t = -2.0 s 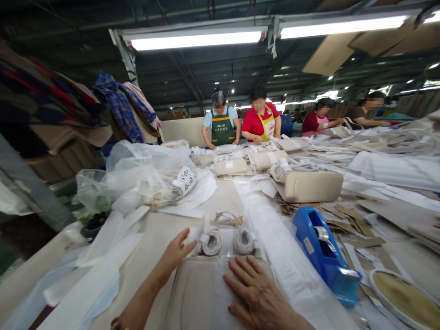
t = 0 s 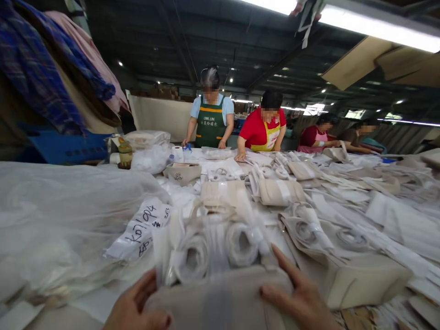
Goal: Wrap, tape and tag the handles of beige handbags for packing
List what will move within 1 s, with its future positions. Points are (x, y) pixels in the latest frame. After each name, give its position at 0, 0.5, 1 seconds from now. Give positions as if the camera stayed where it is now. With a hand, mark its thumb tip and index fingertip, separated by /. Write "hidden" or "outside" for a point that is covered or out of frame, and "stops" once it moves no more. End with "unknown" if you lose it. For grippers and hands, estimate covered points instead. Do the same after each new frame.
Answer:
beige handbag with wrapped handles: (220, 289) (227, 175) hidden
right hand: (265, 288)/(264, 245) (241, 165)/(244, 163) (252, 169)/(255, 172)

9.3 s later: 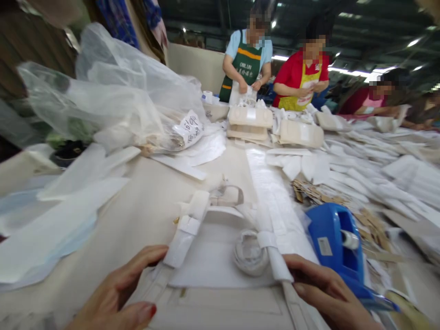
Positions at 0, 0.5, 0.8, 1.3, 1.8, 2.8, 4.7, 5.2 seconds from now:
beige handbag with wrapped handles: (220, 280) (223, 281) (223, 283) (218, 285) (217, 283) (217, 281) (227, 260) (226, 239)
left hand: (153, 297)/(171, 256) (158, 284)/(167, 262) (162, 282)/(164, 278) (174, 250)/(174, 258) (203, 235)/(189, 225) unknown
right hand: (296, 284)/(275, 265) (306, 301)/(279, 277) unknown

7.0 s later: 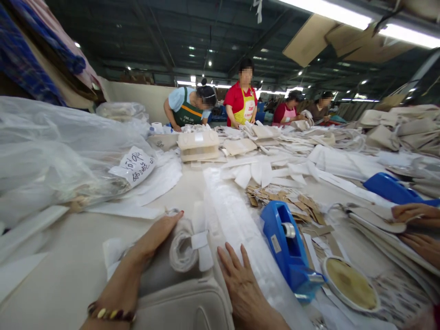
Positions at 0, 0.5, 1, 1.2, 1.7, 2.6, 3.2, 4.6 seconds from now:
beige handbag with wrapped handles: hidden (188, 289) (184, 261) (183, 248) (186, 238) (189, 260) (185, 261) (182, 294)
translucent plastic wrapping strip: hidden hidden hidden (201, 200) (189, 213) (196, 240) (185, 237) (192, 233)

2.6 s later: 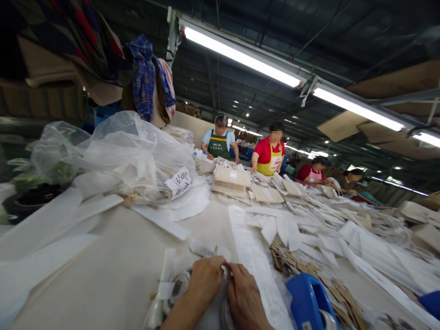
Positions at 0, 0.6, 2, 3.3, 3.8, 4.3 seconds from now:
beige handbag with wrapped handles: (203, 307) (208, 307) outside stops
translucent plastic wrapping strip: (221, 284) (221, 277) (232, 277) (203, 309) (209, 326) outside
left hand: (218, 270)/(226, 269) (225, 249)/(222, 266) (233, 269)/(231, 262) (214, 241)/(216, 241) (224, 267)/(223, 276) (220, 284)/(224, 284)
right hand: (234, 284)/(223, 271) (227, 273)/(218, 274) (247, 264)/(245, 258) unknown

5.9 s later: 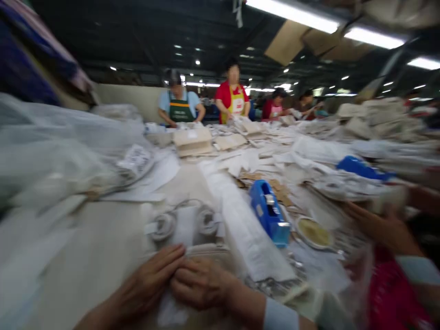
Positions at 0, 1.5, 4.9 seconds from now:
beige handbag with wrapped handles: (187, 261) (191, 281) (194, 260)
translucent plastic wrapping strip: (179, 257) (184, 278) (187, 305)
right hand: (170, 293)/(176, 290) outside outside

